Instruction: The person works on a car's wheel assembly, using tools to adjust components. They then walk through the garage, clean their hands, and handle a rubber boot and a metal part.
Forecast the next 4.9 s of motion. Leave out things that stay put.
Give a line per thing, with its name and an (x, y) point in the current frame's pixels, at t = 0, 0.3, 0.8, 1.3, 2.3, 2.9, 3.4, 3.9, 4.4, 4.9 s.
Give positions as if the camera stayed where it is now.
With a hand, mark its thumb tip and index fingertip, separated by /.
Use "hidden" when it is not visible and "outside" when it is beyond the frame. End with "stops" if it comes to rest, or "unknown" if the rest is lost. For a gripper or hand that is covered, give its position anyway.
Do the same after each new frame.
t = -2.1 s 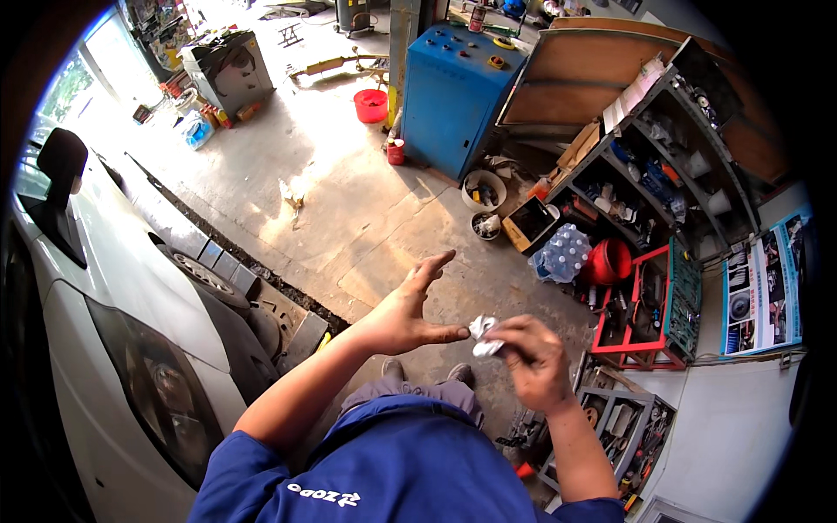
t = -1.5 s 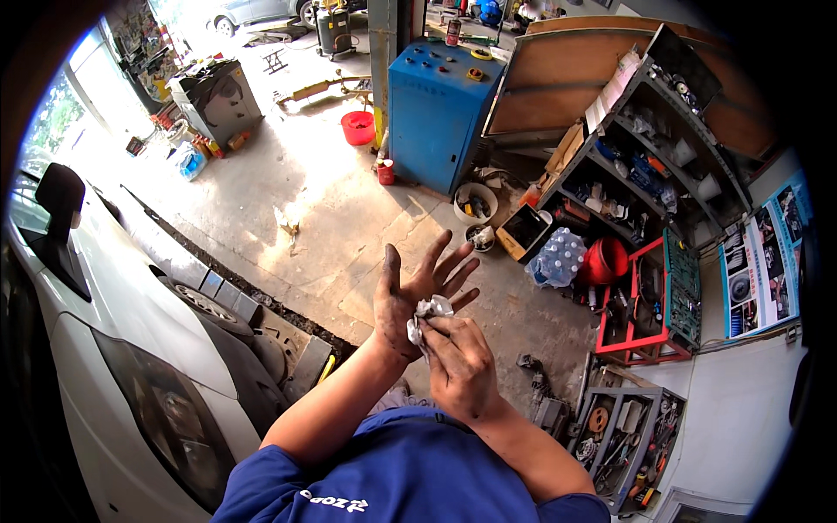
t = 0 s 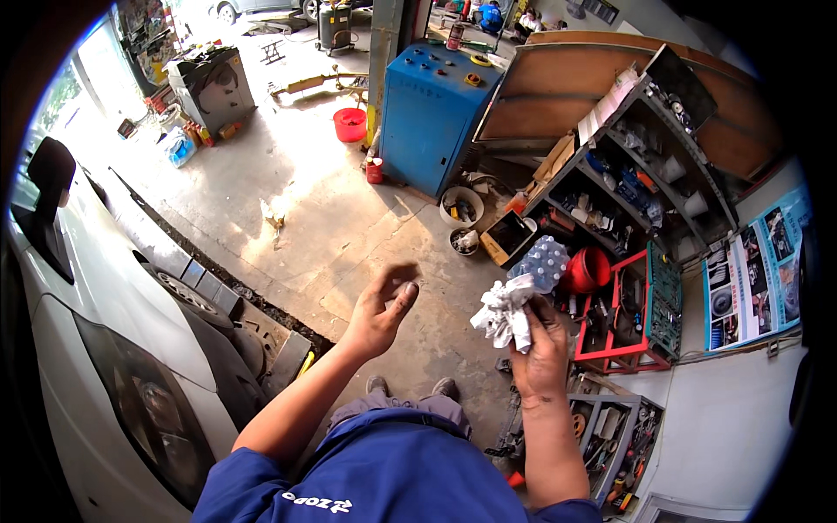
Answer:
crumpled white paper towel: (505, 312) (444, 292) (430, 233) (400, 167) (302, 83) (257, 47) (283, 25) (289, 16) (290, 11) (293, 4)
left hand: (416, 289)/(415, 269) (445, 311)/(443, 278) (429, 238)/(433, 245) (404, 170)/(405, 161) (298, 81)/(299, 86) (258, 45)/(265, 47) (282, 25)/(283, 27) (288, 15)/(294, 17) (290, 10)/(293, 12) (290, 5)/(292, 6)
right hand: (527, 310)/(526, 294) (466, 301)/(460, 292) (459, 253)/(447, 231) (407, 161)/(382, 168) (307, 76)/(300, 84) (273, 34)/(274, 37) (287, 10)/(287, 16) (291, 8)/(292, 1) (295, 7)/outside (293, 14)/(306, 6)

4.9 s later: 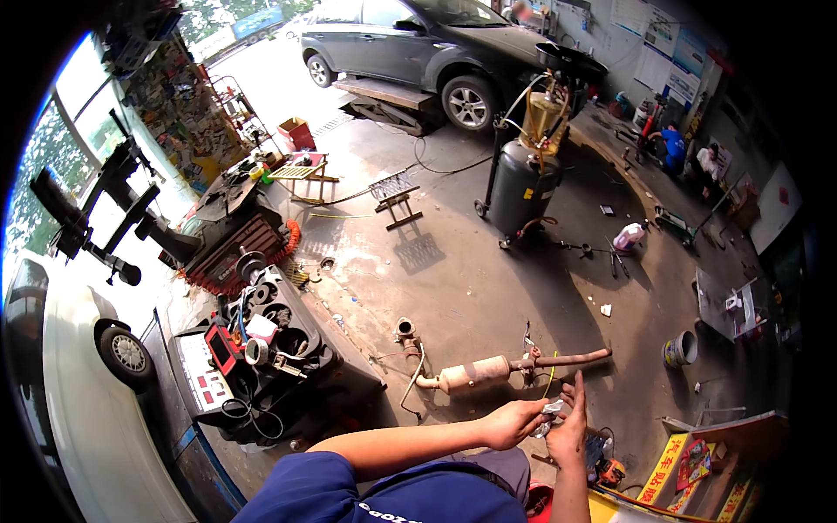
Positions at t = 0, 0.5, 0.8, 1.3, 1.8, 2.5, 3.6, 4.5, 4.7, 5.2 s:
crumpled white paper towel: (553, 412) (617, 404) (651, 367) (599, 293) (480, 217) hidden hidden hidden hidden hidden
black ribbed rubber boot: hidden hidden hidden (303, 162) (303, 162) (303, 162) (303, 162) (302, 156) (293, 136) (293, 100)
left hand: (542, 415)/(545, 410) (605, 408)/(626, 394) (638, 378)/(653, 360) (591, 298)/(599, 286) (480, 213)/(479, 222) (352, 164)/(361, 172) (287, 167)/(287, 172) (289, 152)/(288, 155) (287, 138)/(283, 144) (287, 103)/(288, 108)
right hand: (535, 420)/(578, 376) (568, 425)/(567, 408) (612, 387)/(610, 370) (628, 317)/(622, 302) (581, 260)/(581, 260) (486, 190)/(487, 193) (340, 139)/(343, 142) (302, 157)/(306, 155) (295, 136)/(294, 136) (296, 104)/(297, 96)

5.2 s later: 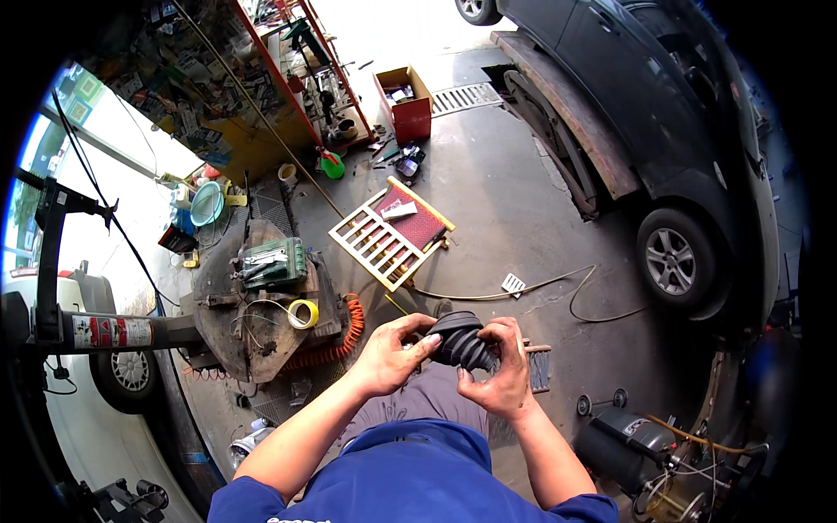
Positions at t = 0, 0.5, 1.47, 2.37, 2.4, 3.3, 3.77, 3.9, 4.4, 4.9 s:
black ribbed rubber boot: (463, 343) (544, 489) outside outside outside outside outside outside outside outside
left hand: (438, 339)/(433, 330) (534, 506)/(538, 473) outside outside outside outside outside outside outside outside
right hand: (466, 371)/(484, 333) (543, 507)/(566, 475) outside outside outside outside outside outside outside unknown

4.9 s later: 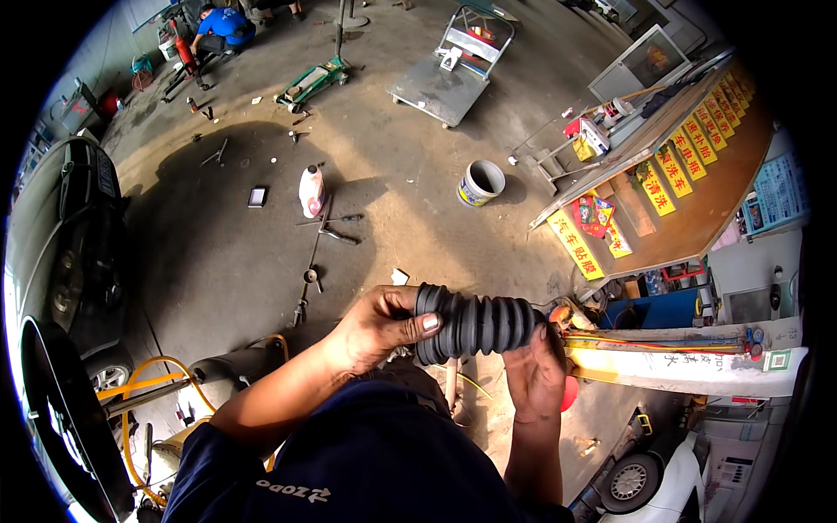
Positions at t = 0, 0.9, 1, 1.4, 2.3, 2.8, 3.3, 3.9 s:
black ribbed rubber boot: (473, 324) (478, 321) (465, 322) (470, 304) (487, 138) (476, 70) (511, 64) (554, 47)
left hand: (438, 325)/(454, 317) (448, 318)/(450, 294) (441, 309)/(442, 294) (441, 288)/(444, 274) (472, 135)/(474, 129) (463, 68)/(467, 69) (502, 57)/(501, 59) (555, 45)/(553, 48)
right hand: (545, 329)/(522, 310) (531, 302)/(497, 290) (521, 300)/(487, 293) (517, 285)/(493, 284) (503, 130)/(492, 136) (495, 72)/(486, 74) (525, 67)/(520, 70) (558, 48)/(556, 52)

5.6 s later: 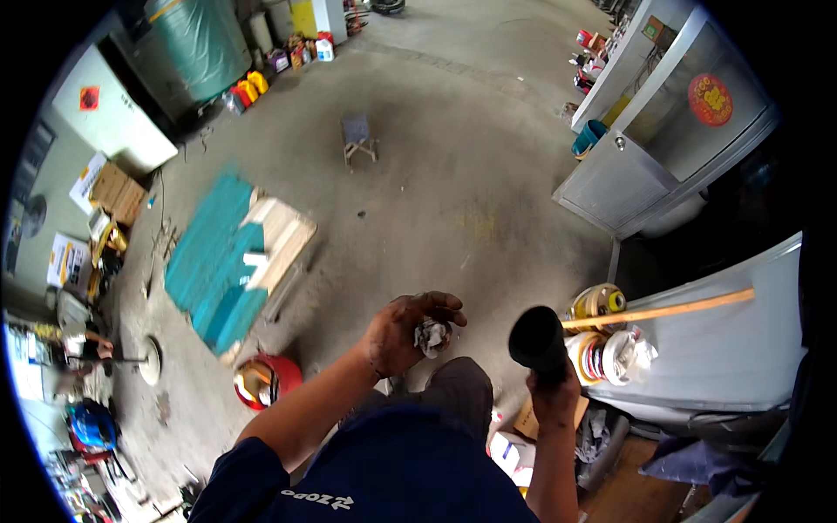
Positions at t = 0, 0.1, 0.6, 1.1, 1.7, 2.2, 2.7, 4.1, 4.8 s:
crumpled white paper towel: (432, 336) (452, 227) hidden hidden hidden hidden hidden hidden hidden
black ribbed rubber boot: (540, 344) (552, 304) (522, 110) (507, 77) (497, 58) (491, 45) (471, 32) outside outside
left hand: (418, 297)/(453, 306) (442, 204)/(464, 209) (346, 235)/(341, 231) (383, 94)/(380, 103) (399, 54)/(398, 57) (402, 19)/(402, 21) (401, 9)/(400, 12) outside outside
right hand: (567, 357)/(553, 348) (580, 311)/(567, 302) (543, 107)/(535, 111) (529, 138)/(527, 145) (502, 56)/(503, 63) (489, 44)/(489, 46) (471, 31)/(470, 33) outside outside

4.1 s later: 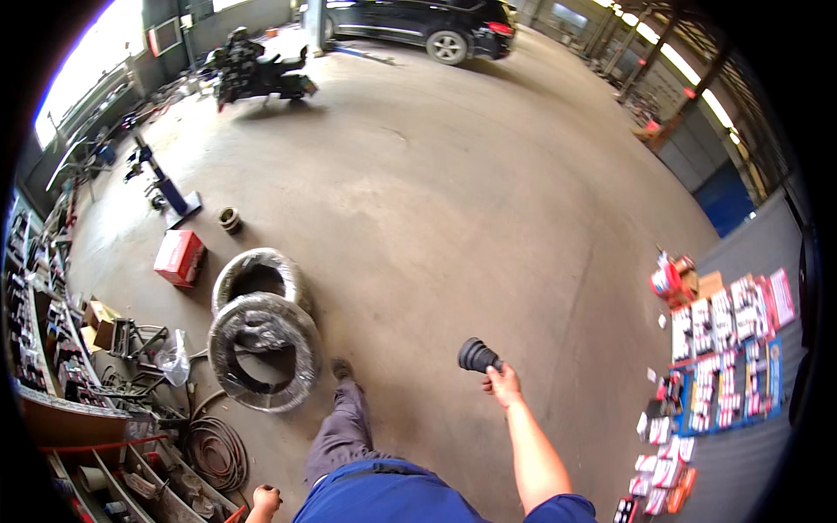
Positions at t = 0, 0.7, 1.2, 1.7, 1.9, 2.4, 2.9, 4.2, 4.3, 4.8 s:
crumpled white paper towel: hidden hidden (233, 163) (230, 80) (231, 58) (190, 61) (174, 65) (130, 90) (127, 93) hidden
black ribbed rubber boot: (479, 357) (354, 155) (313, 92) (247, 59) (228, 58) (188, 65) (174, 56) (142, 73) (140, 75) (133, 79)
left hand: (275, 488)/(276, 489) (258, 194)/(254, 206) (226, 161)/(227, 163) (244, 60)/(244, 60) (226, 58)/(226, 59) (190, 61)/(188, 62) (172, 65)/(174, 65) (129, 90)/(129, 92) stops
right hand: (487, 371)/(488, 373) (404, 252)/(415, 264) (316, 86)/(321, 91) (249, 61)/(250, 62) (228, 60)/(230, 60) (192, 65)/(193, 65) (177, 56)/(177, 57) (143, 72)/(144, 73) (141, 73)/(142, 74) (133, 78)/(135, 78)

